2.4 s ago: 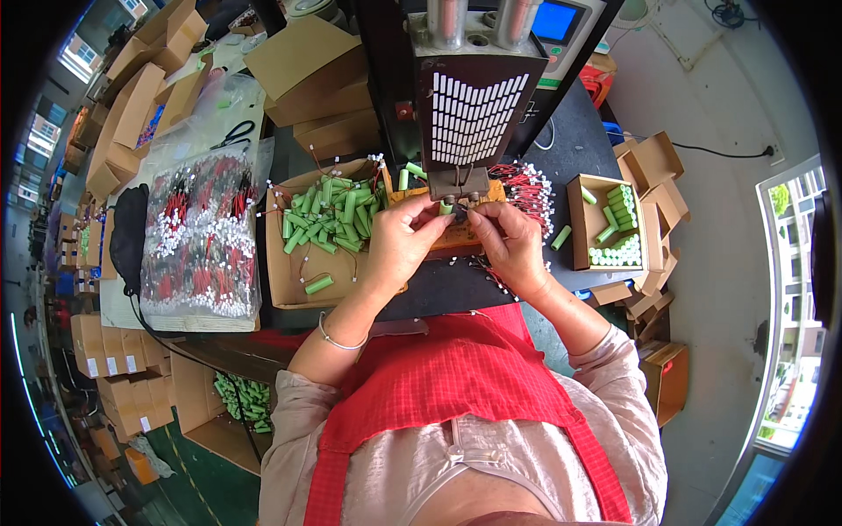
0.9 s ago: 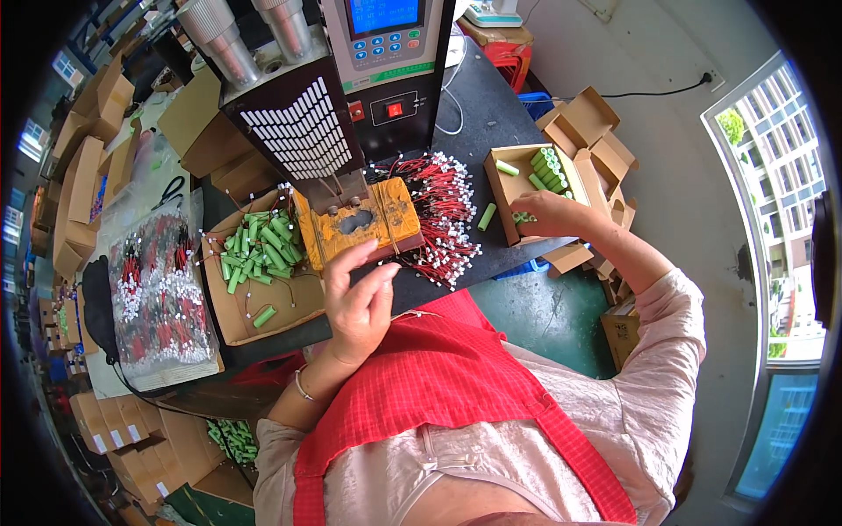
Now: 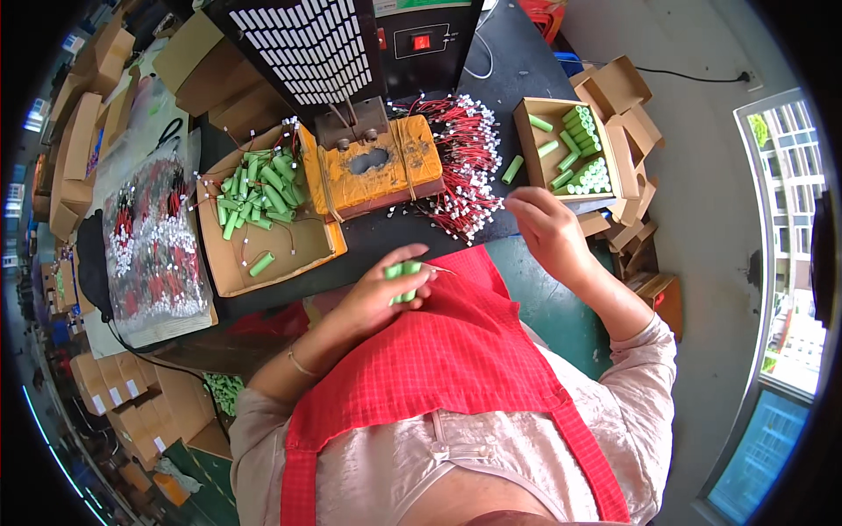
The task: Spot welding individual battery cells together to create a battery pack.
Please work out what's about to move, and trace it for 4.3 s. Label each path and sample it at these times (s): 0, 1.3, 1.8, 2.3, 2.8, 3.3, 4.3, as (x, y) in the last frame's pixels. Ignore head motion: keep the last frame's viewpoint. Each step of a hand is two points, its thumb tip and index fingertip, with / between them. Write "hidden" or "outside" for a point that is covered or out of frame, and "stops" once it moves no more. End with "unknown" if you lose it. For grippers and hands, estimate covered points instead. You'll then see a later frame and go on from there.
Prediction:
bunch of green battery cells: (404, 279) (376, 301) (381, 270) (353, 181) (356, 167) (325, 186) (307, 170)
thin wire with white connector: hidden (438, 284) (419, 281) (398, 170) (385, 153) (396, 193) hidden
left hand: (426, 268)/(431, 251) (405, 308)/(407, 295) (411, 275)/(405, 258) (375, 180)/(363, 162) (375, 163)/(370, 147) (350, 188)/(351, 168) (317, 164)/(302, 145)
right hand: (519, 220)/(509, 202) (445, 281)/(444, 276) (426, 283)/(420, 288) (406, 173)/(407, 174) (388, 154)/(391, 161) (410, 187)/(404, 190) (416, 131)/(413, 136)

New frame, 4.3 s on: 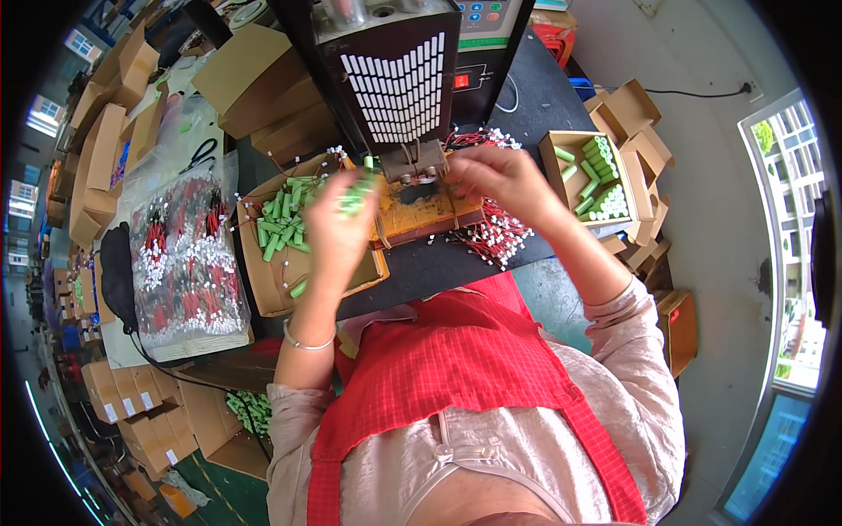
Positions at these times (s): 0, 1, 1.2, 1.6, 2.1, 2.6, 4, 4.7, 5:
bunch of green battery cells: (355, 196) (401, 235) (402, 232) (409, 231) (402, 212) (405, 193) (399, 194) (398, 197) (287, 222)
thin wire with white connector: hidden (513, 236) (482, 255) (448, 253) (445, 217) (433, 191) (429, 181) (424, 193) hidden
left hand: (365, 191)/(351, 172) (402, 214)/(411, 203) (413, 218)/(414, 203) (437, 233)/(428, 218) (428, 213)/(420, 199) (420, 198)/(413, 183) (416, 198)/(411, 176) (409, 202)/(405, 182) (310, 201)/(294, 181)
right hand: (461, 164)/(455, 167) (519, 227)/(518, 229) (493, 262)/(492, 262) (454, 263)/(442, 255) (452, 212)/(448, 219) (437, 190)/(438, 201) (442, 191)/(440, 182) (440, 200)/(441, 180) (516, 137)/(512, 130)

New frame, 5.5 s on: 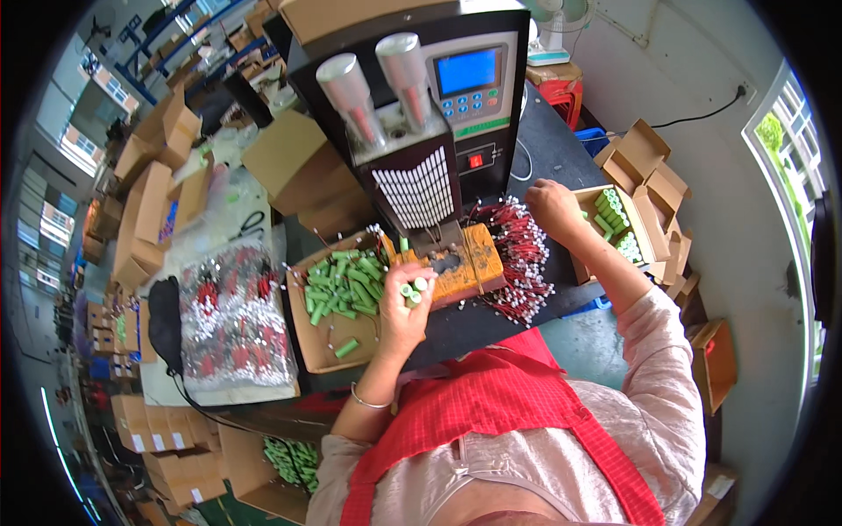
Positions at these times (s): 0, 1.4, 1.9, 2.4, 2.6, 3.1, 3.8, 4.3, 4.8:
bunch of green battery cells: (413, 291) (423, 281) (434, 268) (431, 270) (428, 279) (431, 270) (427, 272) (370, 302) (424, 291)
thin wire with white connector: hidden (465, 304) (460, 261) (465, 269) (470, 284) (475, 272) (460, 273) hidden hidden
left hand: (433, 286)/(418, 272) (446, 277)/(440, 262) (447, 270)/(439, 256) (442, 270)/(435, 255) (443, 282)/(437, 266) (444, 273)/(437, 261) (435, 272)/(427, 262) (387, 298)/(384, 282) (442, 289)/(440, 269)
right hand: (532, 203)/(533, 203) (466, 289)/(456, 294) (464, 260)/(465, 271) (470, 274)/(464, 265) (482, 292)/(478, 275) (466, 266)/(470, 262) (460, 273)/(460, 262) (538, 215)/(532, 214) (556, 221)/(555, 226)

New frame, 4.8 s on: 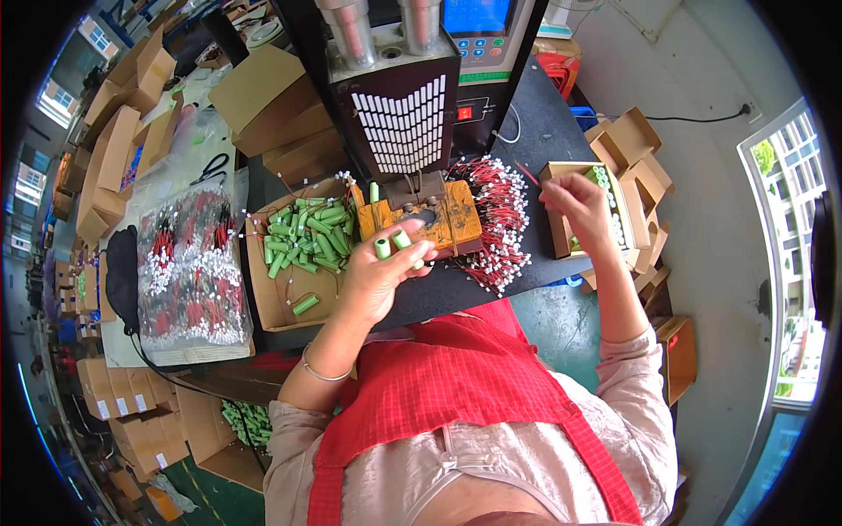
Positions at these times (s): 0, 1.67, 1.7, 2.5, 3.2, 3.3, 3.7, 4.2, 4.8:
bunch of green battery cells: (396, 246) (400, 239) (400, 238) (402, 221) (369, 222) (391, 222) (414, 212) (417, 217) (400, 218)
thin wire with white connector: (530, 176) (458, 246) (457, 244) (432, 211) hidden hidden hidden hidden hidden
thin wire with white connector: hidden hidden hidden hidden hidden (495, 200) (438, 219) (446, 229) (454, 231)
left hand: (417, 245)/(415, 223) (411, 243)/(411, 228) (408, 244)/(407, 227) (416, 223)/(416, 203) (382, 232)/(372, 206) (401, 228)/(394, 211) (421, 225)/(418, 209) (419, 226)/(417, 210) (403, 233)/(402, 222)
right hand: (547, 188)/(545, 194) (457, 248)/(453, 249) (456, 247)/(451, 249) (440, 211)/(440, 221) (515, 189)/(520, 188) (502, 202)/(507, 203) (444, 223)/(450, 226) (449, 215)/(443, 229) (457, 236)/(452, 241)

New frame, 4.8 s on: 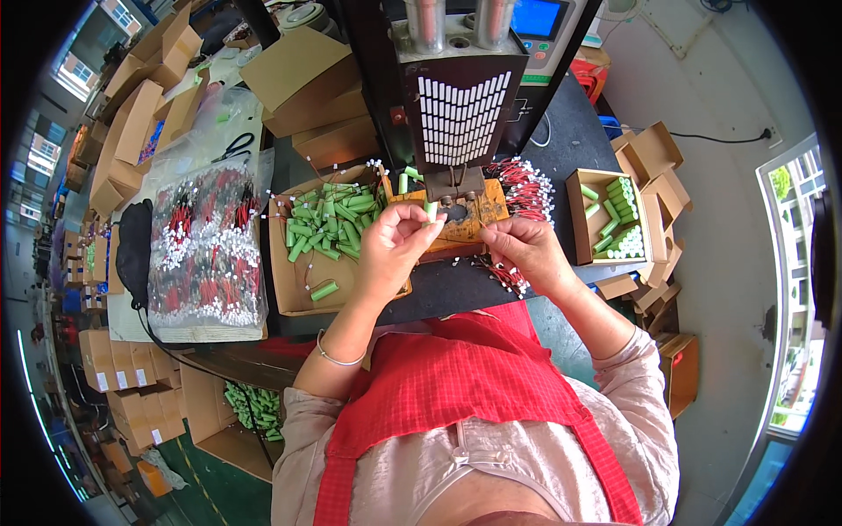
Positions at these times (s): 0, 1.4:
left hand: (433, 226)/(433, 215) (576, 274)/(592, 250)
right hand: (486, 234)/(480, 239) (610, 187)/(618, 183)

